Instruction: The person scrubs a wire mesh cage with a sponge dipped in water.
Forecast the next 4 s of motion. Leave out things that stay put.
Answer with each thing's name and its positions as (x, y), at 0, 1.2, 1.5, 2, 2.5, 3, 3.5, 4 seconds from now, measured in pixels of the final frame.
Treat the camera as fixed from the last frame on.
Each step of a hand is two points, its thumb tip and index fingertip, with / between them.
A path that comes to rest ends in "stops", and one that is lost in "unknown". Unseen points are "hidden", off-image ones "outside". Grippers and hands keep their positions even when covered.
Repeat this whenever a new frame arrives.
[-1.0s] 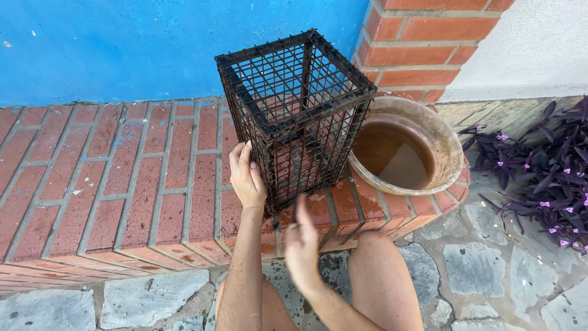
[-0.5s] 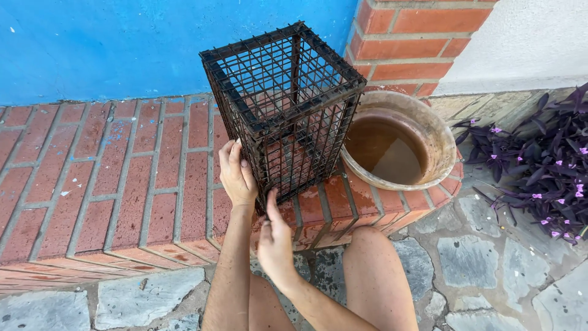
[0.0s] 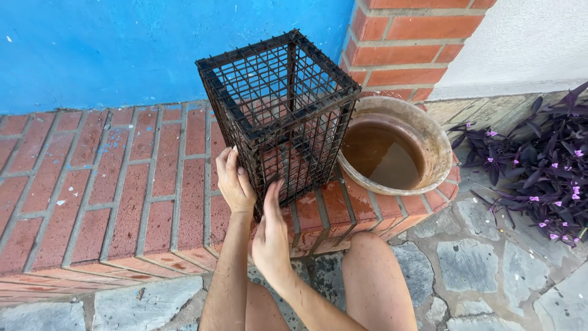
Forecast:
dark scrubbing sponge: (272, 184) (265, 180) (345, 159) (339, 170) (296, 183) (287, 169) (279, 154) (297, 206)
right hand: (265, 220)/(276, 182) (262, 220)/(268, 176) (333, 175)/(358, 143) (320, 187)/(340, 149) (297, 216)/(307, 182) (289, 223)/(272, 196) (277, 181)/(270, 157) (303, 215)/(300, 195)

